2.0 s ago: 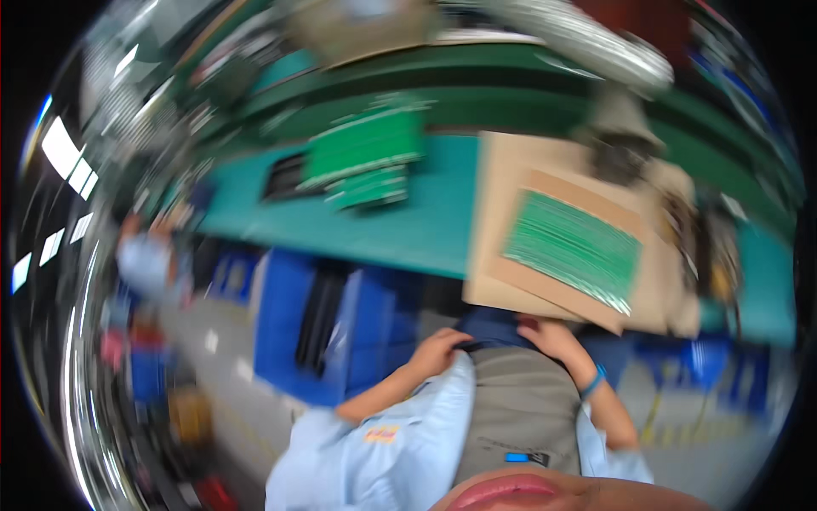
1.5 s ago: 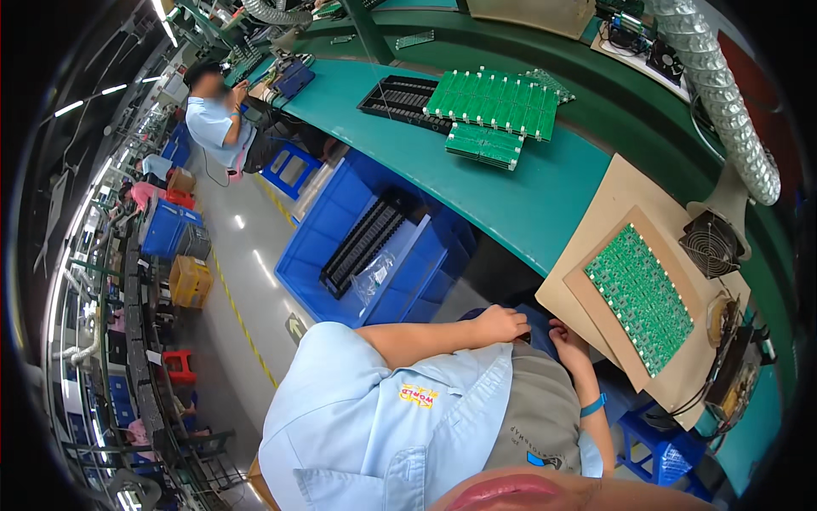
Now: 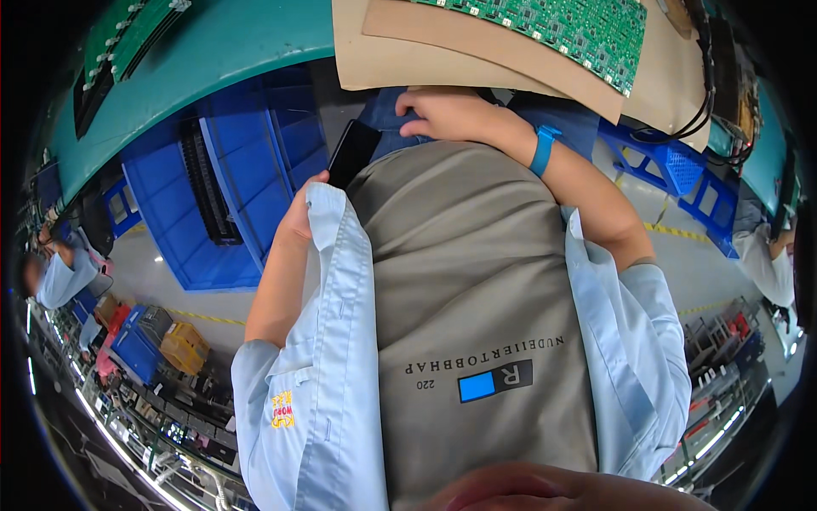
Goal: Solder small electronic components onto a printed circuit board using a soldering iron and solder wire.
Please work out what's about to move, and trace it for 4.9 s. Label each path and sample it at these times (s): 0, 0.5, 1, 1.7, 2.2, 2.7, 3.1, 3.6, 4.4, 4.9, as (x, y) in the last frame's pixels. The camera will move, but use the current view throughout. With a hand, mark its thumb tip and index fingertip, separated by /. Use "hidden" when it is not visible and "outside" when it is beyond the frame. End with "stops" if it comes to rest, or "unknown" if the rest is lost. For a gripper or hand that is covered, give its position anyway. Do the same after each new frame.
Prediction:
smartphone: (351, 156) (349, 158) (348, 156) (348, 155) (347, 155) (369, 150) (386, 144) (386, 144) hidden hidden
left hand: (326, 182)/(340, 190) (320, 175)/(339, 177) (317, 169)/(336, 172) (317, 165)/(337, 166) (313, 168)/(332, 171) (349, 170)/(356, 169) (388, 165)/(382, 146) (366, 148)/(365, 118) (333, 152)/(332, 157) (375, 219)/(386, 211)
right hand: (414, 126)/(410, 113) (414, 127)/(405, 119) (411, 124)/(402, 120) (400, 118)/(399, 117) (399, 115)/(388, 111) (400, 117)/(386, 114) (404, 120)/(391, 114) (414, 106)/(403, 101) (484, 71)/(468, 72) (556, 142)/(539, 125)

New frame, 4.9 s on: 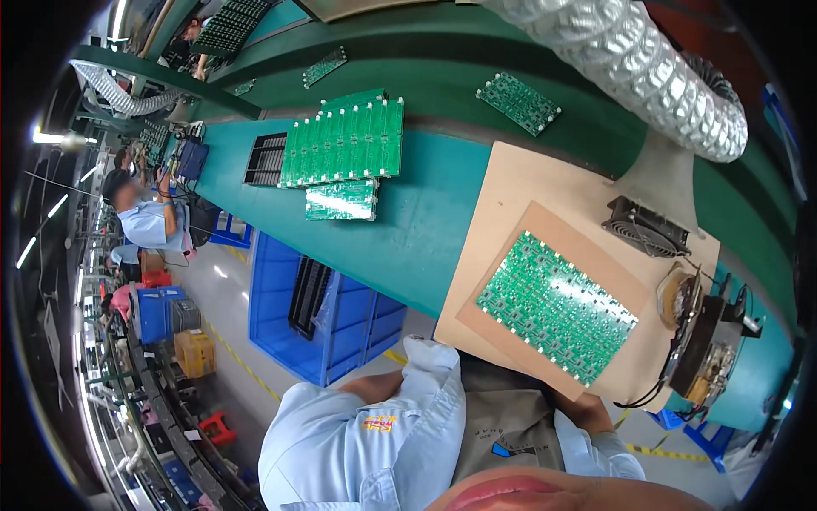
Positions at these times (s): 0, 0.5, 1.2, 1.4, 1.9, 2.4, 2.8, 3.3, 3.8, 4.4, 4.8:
left hand: (414, 387)/(424, 384) (428, 358)/(438, 359) (433, 337)/(444, 342) (438, 334)/(449, 339) (444, 341)/(451, 343) (441, 339)/(444, 336) (421, 338)/(423, 332) (406, 322)/(416, 317) (456, 282)/(465, 253) (461, 311)/(465, 274) (466, 326)/(462, 279)
right hand: (550, 390)/(548, 372) (525, 370)/(538, 340) (539, 343)/(544, 327) (535, 352)/(538, 338) (528, 365)/(529, 350) (521, 370)/(521, 354) (516, 372)/(514, 357) (524, 424)/(522, 410) (605, 391)/(625, 369) (613, 376)/(634, 347) (628, 353)/(643, 327)

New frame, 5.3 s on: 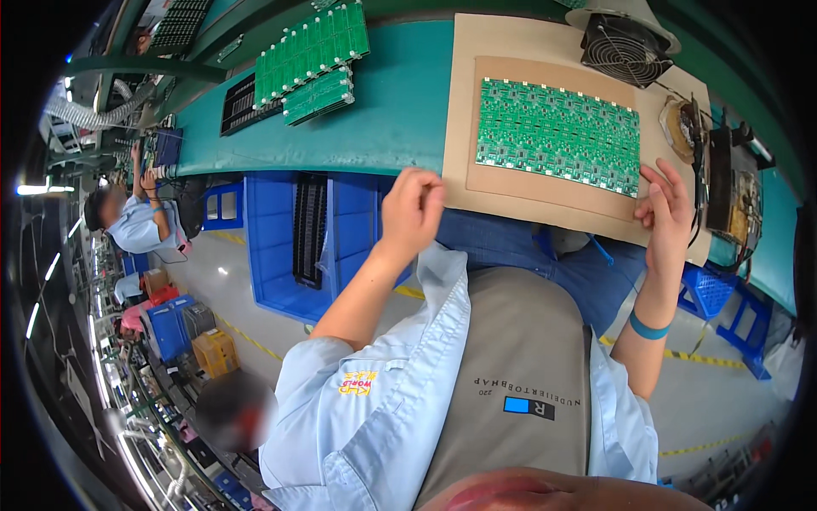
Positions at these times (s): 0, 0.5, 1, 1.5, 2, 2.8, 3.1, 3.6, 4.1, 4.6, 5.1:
solder wire: hidden hidden hidden (333, 180) (307, 287) (400, 278) (424, 277) (493, 264) (514, 244) (555, 251) (587, 245)
left hand: (440, 196)/(437, 176) (407, 186)/(406, 182) (400, 188)/(399, 187) (393, 209)/(389, 212) (390, 315)/(381, 316) (377, 266)/(378, 262) (380, 258)/(384, 255) (373, 247)/(377, 244) (367, 230)/(370, 226) (535, 330)/(544, 303) (585, 260)/(551, 131)
right hand: (653, 189)/(656, 163) (655, 208)/(660, 182) (647, 239)/(656, 211) (599, 270)/(601, 242) (445, 314)/(428, 293) (561, 330)/(561, 331) (603, 332)/(604, 334) (644, 311)/(646, 314) (648, 271)/(653, 273) (583, 260)/(593, 268) (630, 271)/(632, 272)

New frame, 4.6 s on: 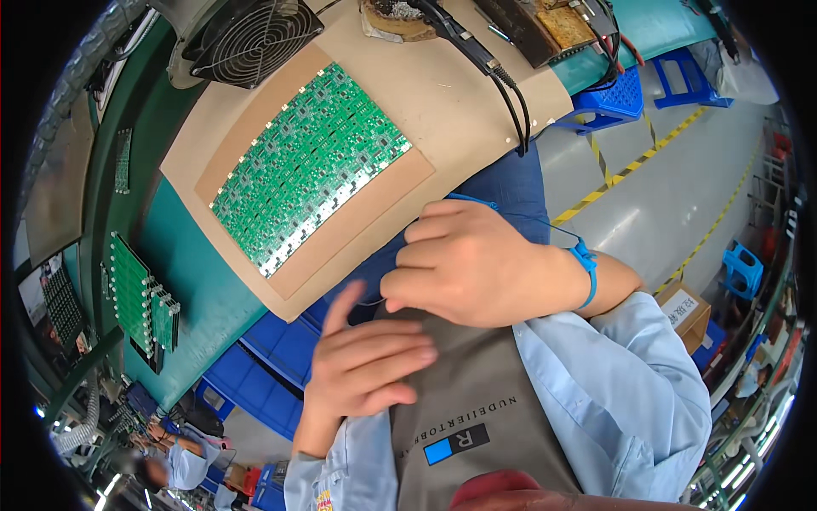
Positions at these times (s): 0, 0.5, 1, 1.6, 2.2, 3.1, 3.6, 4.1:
solder wire: (370, 303) (342, 332) (338, 367) (333, 387) (331, 379) (320, 350) (335, 330) (288, 230)
black soldering iron: (466, 45) (466, 45) (466, 45) (466, 45) (466, 45) (466, 45) (466, 45) (545, 146)
left hand: (421, 375)/(415, 340) (356, 345)/(216, 290) (392, 343)/(259, 316) (394, 314)/(391, 316) (394, 306)/(392, 308) (368, 296)/(364, 298) (372, 285)/(372, 286) (350, 222)/(350, 217)
right hand: (401, 287)/(417, 282) (452, 256)/(454, 256) (456, 264)/(457, 265) (438, 290)/(440, 292) (437, 285)/(436, 289) (492, 136)/(448, 120) (555, 85)/(511, 39) (565, 158)/(548, 107)

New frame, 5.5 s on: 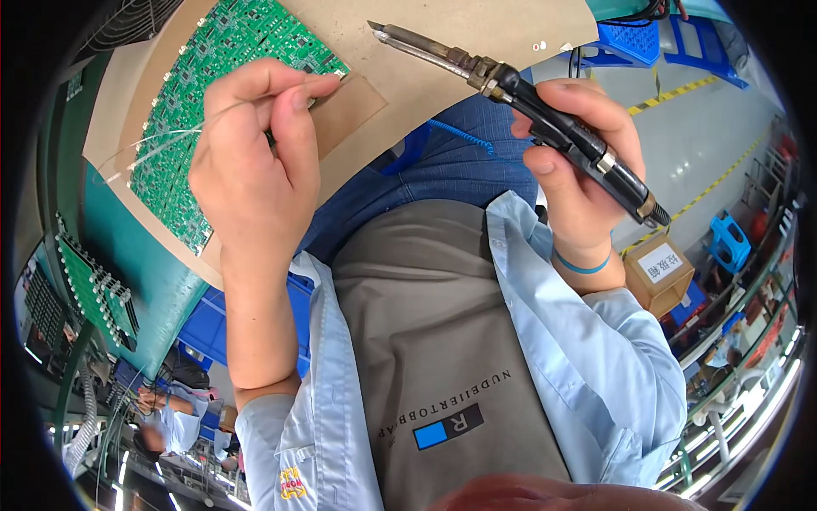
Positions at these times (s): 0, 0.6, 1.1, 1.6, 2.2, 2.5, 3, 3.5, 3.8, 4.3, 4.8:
green circuit board panel with chips: (220, 87) (220, 87) (220, 87) (220, 87) (220, 87) (220, 87) (220, 87) (220, 87) (201, 69) (196, 110) (185, 125)
small brown cardboard sheet: (347, 112) (347, 112) (347, 112) (347, 112) (347, 112) (347, 112) (347, 112) (347, 112) (333, 125) (335, 122) (332, 129)
solder wire: (211, 120) (209, 89) (207, 87) (209, 89) (211, 83) (211, 83) (213, 81) (207, 88) (194, 121) (199, 142) (194, 132)
black soldering iron: (543, 115) (512, 152) (507, 146) (505, 144) (501, 141) (501, 139) (506, 135) (527, 98) (572, 43) (531, 132) (475, 182)
left hand: (296, 91)/(292, 96) (286, 80)/(295, 63) (292, 76)/(304, 57) (295, 74)/(307, 59) (297, 75)/(305, 59) (303, 72)/(311, 56) (291, 76)/(300, 66) (283, 79)/(300, 76) (263, 99)/(289, 95) (273, 115)/(285, 113) (272, 107)/(276, 99)
right hand: (514, 162)/(546, 88) (489, 200)/(505, 128) (487, 197)/(497, 124) (488, 196)/(497, 120) (485, 201)/(493, 122) (487, 200)/(495, 121) (492, 202)/(501, 122) (509, 157)/(536, 68) (506, 16)/outside (521, 157)/(563, 75) (483, 220)/(519, 148)

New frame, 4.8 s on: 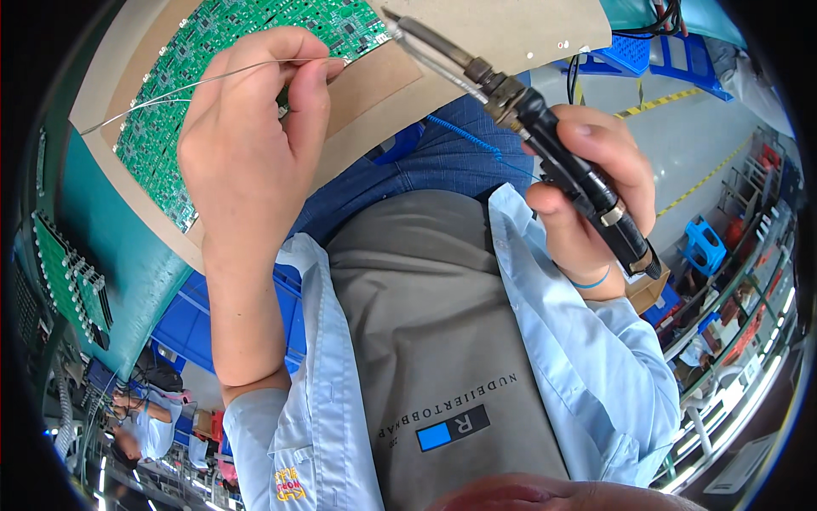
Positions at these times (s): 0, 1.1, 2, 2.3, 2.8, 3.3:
black soldering iron: (546, 141) (504, 147) (505, 142) (517, 148) (522, 153) (539, 149)
right hand: (516, 194)/(558, 126) (474, 199)/(491, 125) (476, 203)/(494, 122) (488, 208)/(509, 125) (490, 213)/(513, 132) (500, 193)/(521, 130)

